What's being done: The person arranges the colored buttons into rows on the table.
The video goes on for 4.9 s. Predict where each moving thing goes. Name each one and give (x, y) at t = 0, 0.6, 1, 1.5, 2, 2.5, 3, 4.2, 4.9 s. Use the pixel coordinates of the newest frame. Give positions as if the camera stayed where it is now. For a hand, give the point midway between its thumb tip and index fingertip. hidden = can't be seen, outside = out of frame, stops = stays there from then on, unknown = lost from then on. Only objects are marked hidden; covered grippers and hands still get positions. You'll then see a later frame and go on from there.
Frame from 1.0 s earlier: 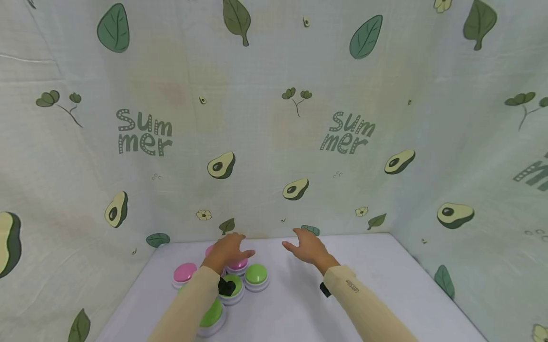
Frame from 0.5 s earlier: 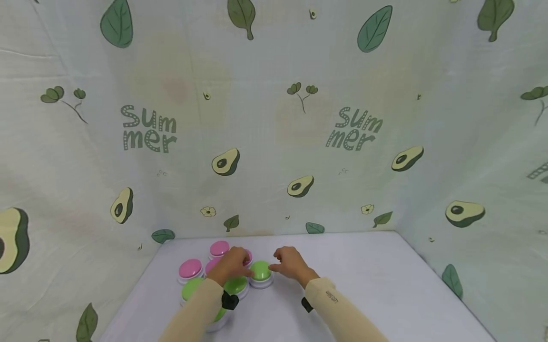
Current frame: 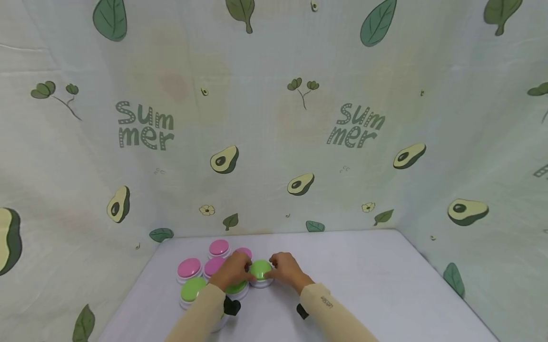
green button with white base: (260, 273) (261, 272) (261, 272) (271, 269) (284, 267) (295, 264) stops
left hand: (254, 279) (255, 279) (255, 279) (264, 274) (278, 272) (290, 270) stops
right hand: (268, 275) (266, 278) (267, 277) (275, 274) (288, 271) (300, 269) (303, 267) stops

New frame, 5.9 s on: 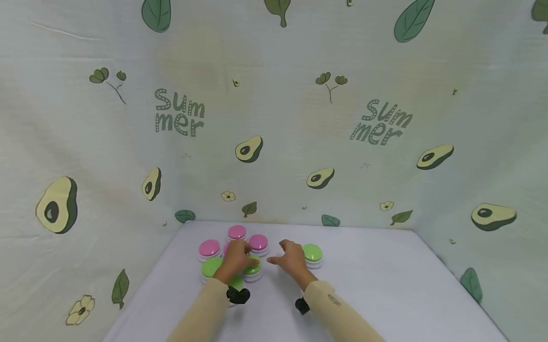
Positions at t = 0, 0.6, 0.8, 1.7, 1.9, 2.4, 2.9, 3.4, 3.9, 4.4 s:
green button with white base: (252, 268) (251, 266) (251, 266) (252, 266) (252, 265) (266, 259) (298, 245) (326, 241) (339, 246) (344, 252)
left hand: (256, 259) (246, 274) (246, 274) (246, 272) (247, 273) (262, 265) (293, 250) (320, 247) (333, 254) (338, 261)
right hand: (275, 255) (255, 271) (255, 272) (255, 271) (256, 271) (270, 263) (304, 250) (332, 246) (346, 251) (351, 257)

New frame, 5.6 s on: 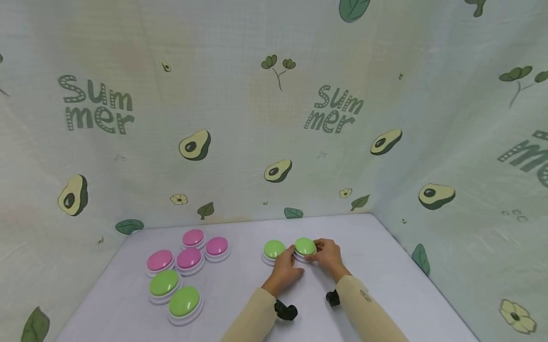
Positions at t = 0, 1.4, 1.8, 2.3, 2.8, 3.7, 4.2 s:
left hand: (301, 262) (301, 274) (294, 280) (249, 268) (212, 260) (209, 252) (212, 257)
right hand: (313, 254) (314, 258) (316, 257) (281, 245) (236, 256) (226, 254) (226, 253)

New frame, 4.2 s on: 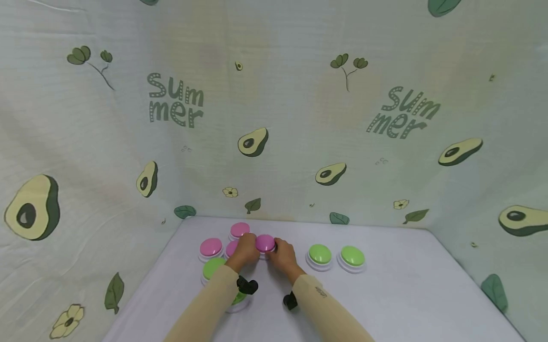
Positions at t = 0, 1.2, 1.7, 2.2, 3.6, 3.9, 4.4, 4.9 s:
pink button with white base: (265, 245) (291, 247) (321, 246) (347, 248) (388, 255) stops
left hand: (257, 252) (285, 251) (314, 251) (339, 253) (381, 267) (384, 271) (385, 275) (385, 276)
right hand: (271, 250) (296, 251) (328, 251) (354, 253) (396, 260) stops

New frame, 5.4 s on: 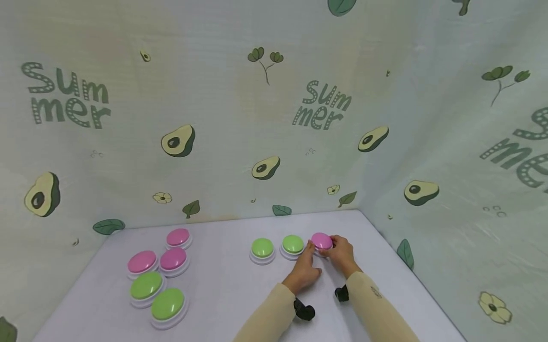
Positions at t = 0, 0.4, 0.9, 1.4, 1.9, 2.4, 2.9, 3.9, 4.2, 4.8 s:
green button with white base: (168, 307) (168, 307) (168, 307) (168, 307) (168, 307) (168, 307) (168, 307) (169, 305) (173, 302) (199, 289)
left hand: (320, 261) (320, 260) (322, 260) (321, 265) (288, 264) (215, 267) (152, 301) (153, 319) (159, 315) (188, 299)
right hand: (330, 247) (330, 248) (330, 250) (331, 249) (304, 240) (244, 255) (191, 287) (172, 311) (176, 307) (203, 294)

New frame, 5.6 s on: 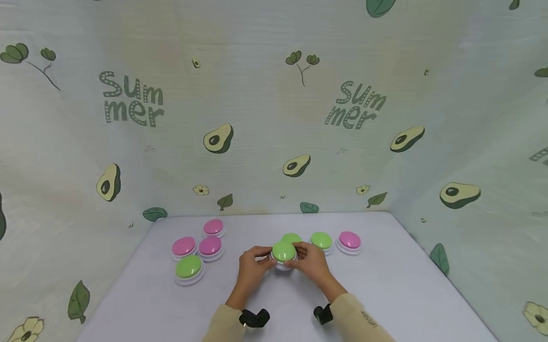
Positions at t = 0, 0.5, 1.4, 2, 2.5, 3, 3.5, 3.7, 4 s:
green button with white base: (283, 253) (313, 248) (364, 242) (377, 244) (379, 241) stops
left hand: (275, 259) (306, 253) (357, 253) (373, 258) (379, 261) stops
right hand: (290, 257) (321, 252) (371, 247) (386, 251) (388, 247) stops

